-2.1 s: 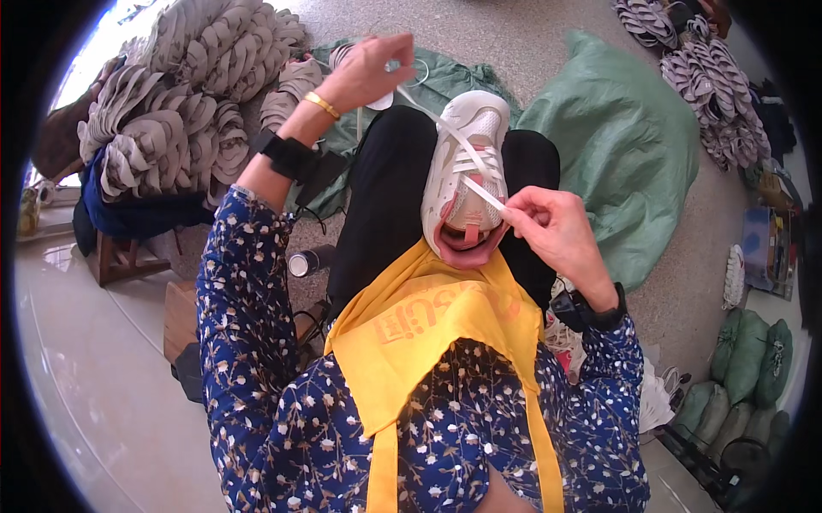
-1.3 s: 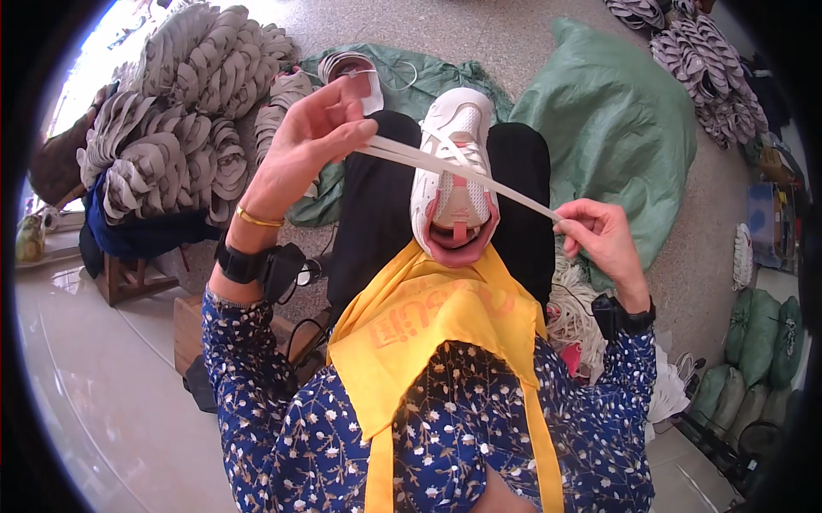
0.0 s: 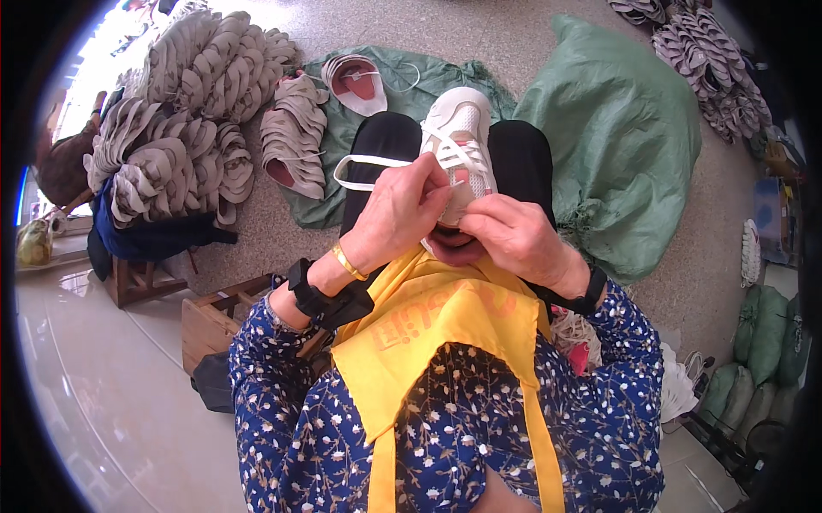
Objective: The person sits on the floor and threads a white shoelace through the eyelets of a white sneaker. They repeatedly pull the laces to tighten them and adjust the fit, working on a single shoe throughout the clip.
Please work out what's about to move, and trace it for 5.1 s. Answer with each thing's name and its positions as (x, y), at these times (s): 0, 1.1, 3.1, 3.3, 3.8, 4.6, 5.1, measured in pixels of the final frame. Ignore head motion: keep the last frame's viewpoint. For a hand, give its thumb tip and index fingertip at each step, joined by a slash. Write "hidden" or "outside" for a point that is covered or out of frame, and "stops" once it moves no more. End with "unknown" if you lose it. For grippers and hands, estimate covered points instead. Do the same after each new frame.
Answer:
white shoelace: (444, 156) (445, 154) (437, 143) stops
left hand: (444, 189)/(436, 184) (444, 183)/(438, 180) (461, 169)/(456, 160) (457, 169)/(457, 159) (461, 170)/(455, 164) stops
right hand: (474, 232)/(467, 225) (482, 224)/(480, 220) (486, 210)/(485, 169) (483, 209)/(481, 166) (484, 207)/(483, 166) (483, 208)/(485, 168) (487, 189)/(484, 170)

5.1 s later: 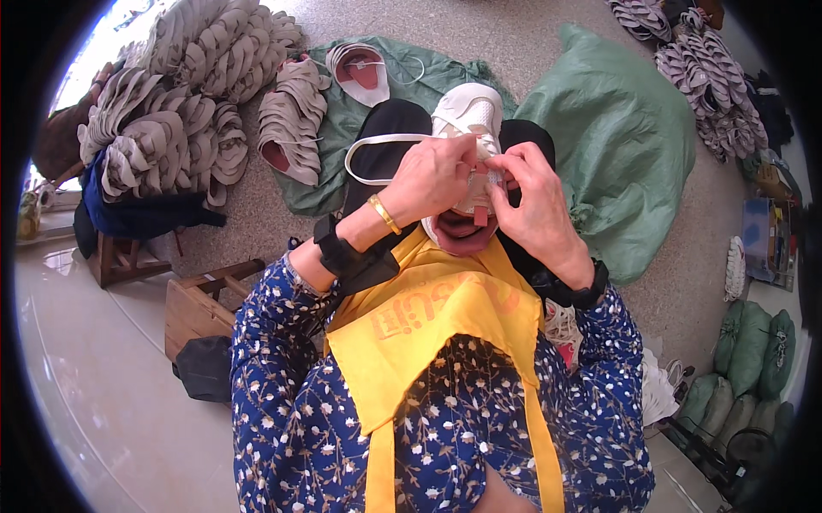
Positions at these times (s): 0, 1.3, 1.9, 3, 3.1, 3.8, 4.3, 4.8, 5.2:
white shoelace: (452, 136) (452, 137) (458, 154) (479, 164) (479, 165) (474, 152) (468, 150) (488, 161) (487, 161)
left hand: (463, 161)/(464, 159) (465, 167)/(459, 158) (408, 143)/(415, 135) (456, 145)/(462, 133) (453, 142)/(457, 132) (431, 148)/(439, 131) (456, 147)/(458, 131) (455, 141)/(448, 145) (478, 170)/(468, 161)
right hand: (494, 184)/(492, 165) (498, 174)/(496, 161) (499, 173)/(506, 171) (653, 209)/(649, 205) (624, 200)/(624, 193) (500, 162)/(495, 157) (477, 158)/(476, 168) (595, 163)/(593, 199) (520, 168)/(515, 156)

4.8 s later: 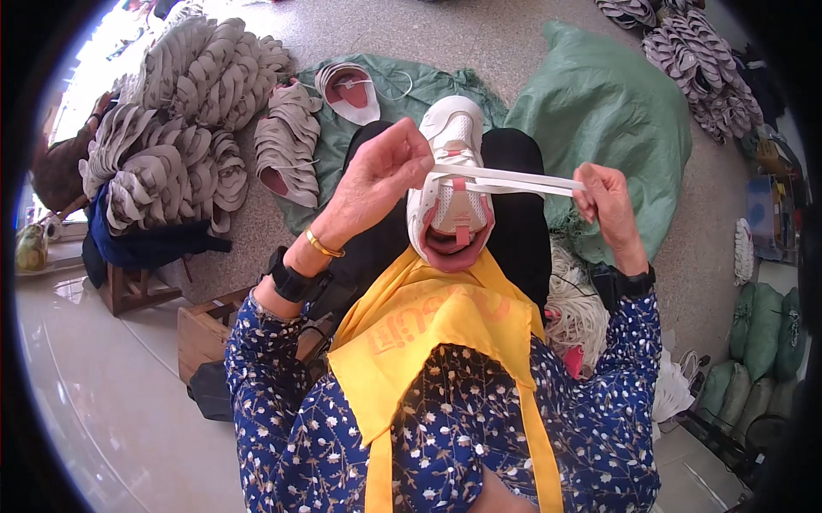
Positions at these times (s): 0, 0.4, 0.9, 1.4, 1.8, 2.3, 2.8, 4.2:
white shoelace: (470, 174) (470, 174) (457, 170) (460, 168) stops
left hand: (433, 159)/(427, 163) (461, 184)/(451, 176) (440, 195)/(432, 185) (442, 193)/(438, 180) (450, 187)/(444, 180) (444, 187)/(440, 179) (437, 184)/(436, 175) (444, 184)/(441, 175)
right hand: (582, 163)/(584, 200) (504, 177)/(499, 165) (481, 192)/(489, 186) (477, 185)/(484, 184) (475, 181)/(482, 182) (460, 182)/(464, 183) (469, 181)/(471, 176) (471, 181)/(473, 182)

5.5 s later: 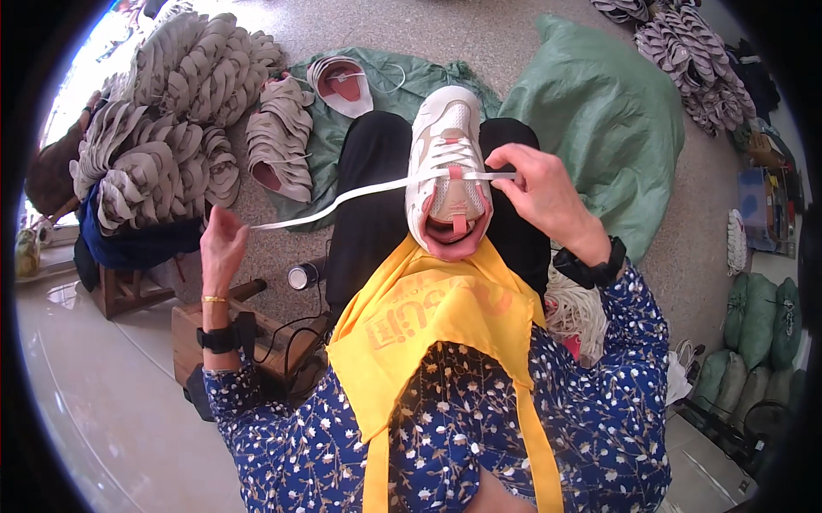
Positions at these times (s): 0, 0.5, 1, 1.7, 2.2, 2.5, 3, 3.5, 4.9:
left hand: (244, 228)/(233, 221) (403, 190)/(399, 188) (375, 198)/(367, 199) (232, 225)/(226, 226) (206, 216)/(200, 221) (224, 151)/(218, 151) (383, 217)/(374, 216) (404, 170)/(401, 177) (410, 179)/(404, 177)
right hand: (502, 177)/(495, 161) (500, 178)/(503, 174) (540, 169)/(543, 164) (637, 201)/(634, 195) (639, 200)/(639, 204) (586, 186)/(592, 195) (507, 185)/(510, 190) (493, 173)/(493, 170) (479, 177)/(488, 176)

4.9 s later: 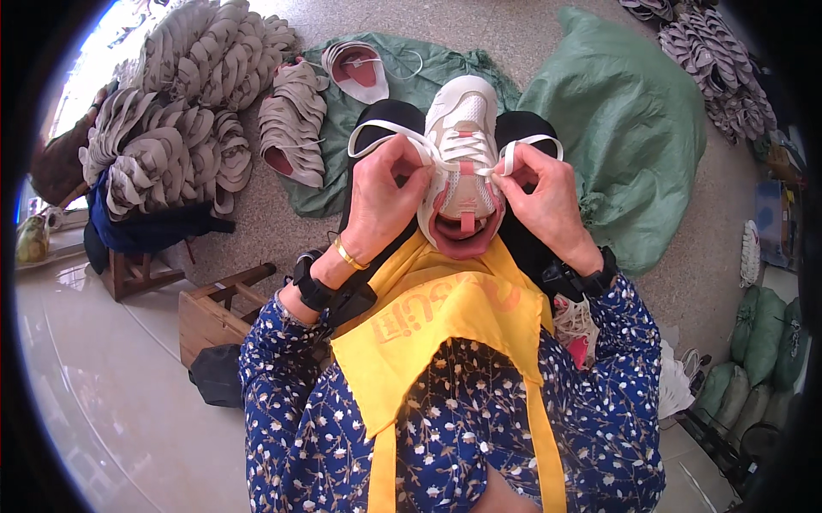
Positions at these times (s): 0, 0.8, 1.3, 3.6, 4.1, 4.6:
left hand: (424, 170)/(417, 168) (440, 177)/(421, 167) (437, 180)/(430, 165) (441, 156)/(435, 167) (387, 169)/(382, 148) (442, 158)/(433, 163)
right hand: (496, 172)/(505, 172) (496, 191)/(505, 177) (506, 190)/(502, 177) (542, 198)/(543, 214) (566, 206)/(562, 208) (526, 169)/(528, 166)

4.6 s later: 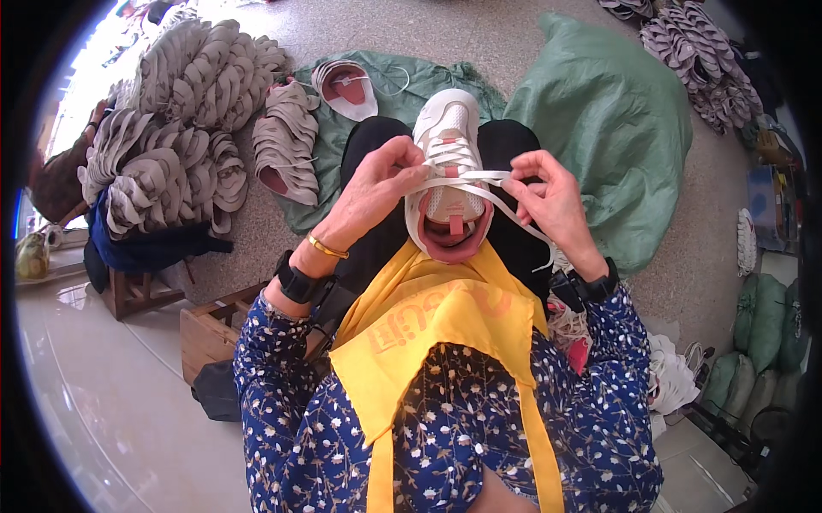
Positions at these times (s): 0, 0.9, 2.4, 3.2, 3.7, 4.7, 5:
left hand: (428, 170)/(419, 176) (417, 171)/(402, 164) (405, 165)/(397, 179) (396, 193)/(389, 191) (358, 203)/(349, 201) (293, 184)/(285, 183) (385, 111)/(367, 123)
right hand: (510, 175)/(512, 173) (498, 176)/(508, 176) (502, 175)/(493, 165) (512, 213)/(513, 202) (563, 210)/(564, 202) (580, 216)/(584, 218) (562, 128)/(545, 134)

